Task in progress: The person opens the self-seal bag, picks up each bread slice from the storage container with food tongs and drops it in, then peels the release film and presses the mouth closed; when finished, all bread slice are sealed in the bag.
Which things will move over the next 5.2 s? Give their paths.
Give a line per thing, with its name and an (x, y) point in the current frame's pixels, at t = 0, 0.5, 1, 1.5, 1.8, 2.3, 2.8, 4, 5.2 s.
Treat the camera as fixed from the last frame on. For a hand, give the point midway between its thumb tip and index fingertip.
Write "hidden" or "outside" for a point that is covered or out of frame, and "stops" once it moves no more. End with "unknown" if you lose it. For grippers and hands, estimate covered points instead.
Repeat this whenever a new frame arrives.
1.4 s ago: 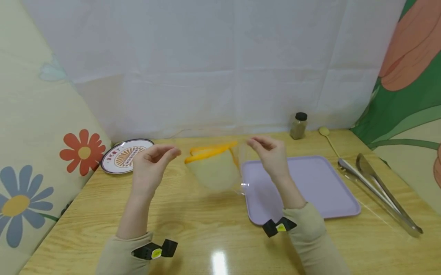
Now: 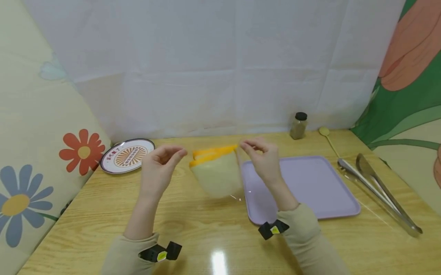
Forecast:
right hand: (227, 144) (231, 144) (230, 148) (229, 149) (227, 149) (229, 145) (228, 146) (237, 132) (174, 150)

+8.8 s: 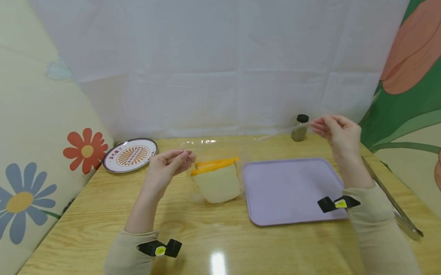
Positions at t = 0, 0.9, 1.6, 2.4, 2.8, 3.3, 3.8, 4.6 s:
thin clear release film strip: (285, 131) (301, 128) (271, 177) (233, 238) stops
right hand: (305, 116) (300, 123) (195, 220) (218, 162) (237, 146) (229, 151) (230, 149) (232, 148)

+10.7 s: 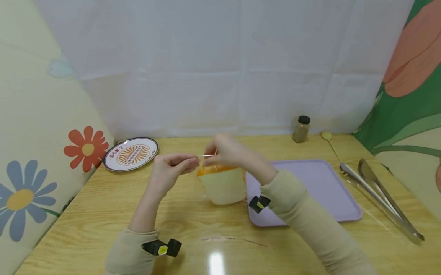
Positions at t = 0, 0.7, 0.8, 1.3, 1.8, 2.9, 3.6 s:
clear self-seal bag with bread slices: (223, 182) (221, 182) (221, 182) (219, 182) (218, 191) (215, 196) (213, 195)
left hand: (181, 158) (180, 158) (180, 158) (178, 157) (177, 157) (173, 163) (177, 168)
right hand: (192, 163) (208, 162) (213, 162) (233, 156) (232, 157) (226, 165) (226, 165)

